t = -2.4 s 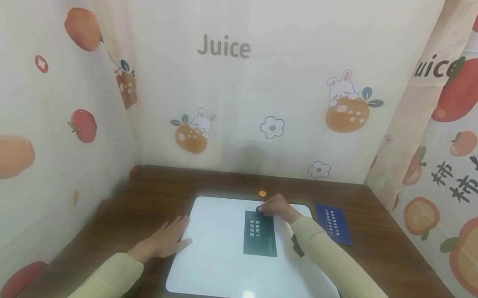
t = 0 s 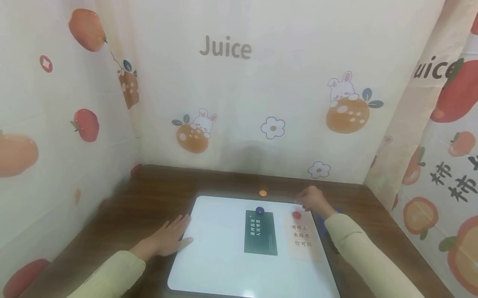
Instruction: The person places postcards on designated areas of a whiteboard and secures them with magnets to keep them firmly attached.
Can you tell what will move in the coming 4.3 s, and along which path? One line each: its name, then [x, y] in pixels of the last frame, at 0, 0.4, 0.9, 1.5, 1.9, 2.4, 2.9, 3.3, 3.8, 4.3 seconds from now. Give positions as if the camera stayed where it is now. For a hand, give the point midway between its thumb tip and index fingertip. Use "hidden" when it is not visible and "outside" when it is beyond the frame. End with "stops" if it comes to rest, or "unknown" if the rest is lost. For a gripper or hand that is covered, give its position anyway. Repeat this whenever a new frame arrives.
dark blue postcard: [323, 226] [323, 226] [323, 226] [323, 226] [333, 223] [334, 222] [333, 222] [336, 221] [331, 220] [323, 219]
right hand: [298, 202] [317, 207] [338, 210] [337, 221] [338, 222] [346, 222] [348, 222] [350, 221] [344, 219] [334, 219]

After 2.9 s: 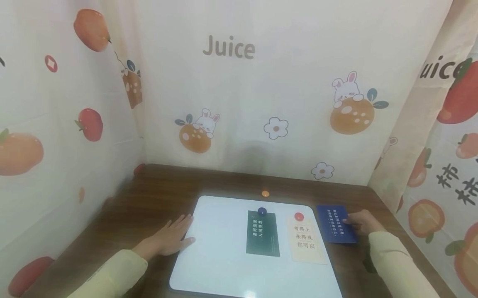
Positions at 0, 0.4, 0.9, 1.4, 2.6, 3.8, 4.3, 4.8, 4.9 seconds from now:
dark blue postcard: [337, 224] [340, 223] [334, 222] [326, 221] [303, 217] [288, 219] [280, 219] [272, 219] [270, 219]
right hand: [351, 223] [354, 223] [348, 221] [338, 221] [313, 217] [298, 218] [289, 218] [281, 217] [280, 217]

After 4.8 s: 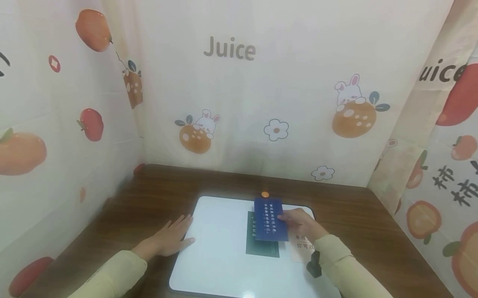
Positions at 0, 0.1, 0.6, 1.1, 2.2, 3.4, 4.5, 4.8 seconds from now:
dark blue postcard: [271, 219] [269, 219] [260, 222] [254, 221] hidden [226, 227] stops
right hand: [280, 218] [279, 218] [272, 219] [266, 218] unknown

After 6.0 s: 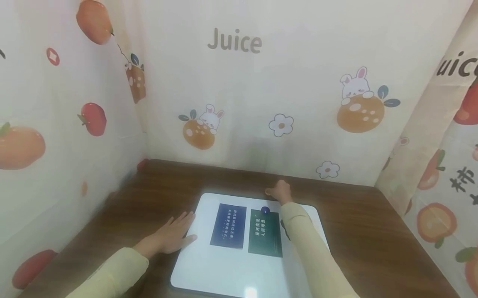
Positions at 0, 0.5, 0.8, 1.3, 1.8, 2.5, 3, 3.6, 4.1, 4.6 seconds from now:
round orange magnet: [267, 192] [267, 192] [267, 192] [266, 192] [260, 194] [249, 199] [242, 202] [234, 204] stops
right hand: [270, 190] [269, 193] [269, 193] [267, 193] [260, 194] [250, 197] [242, 199] [233, 202] stops

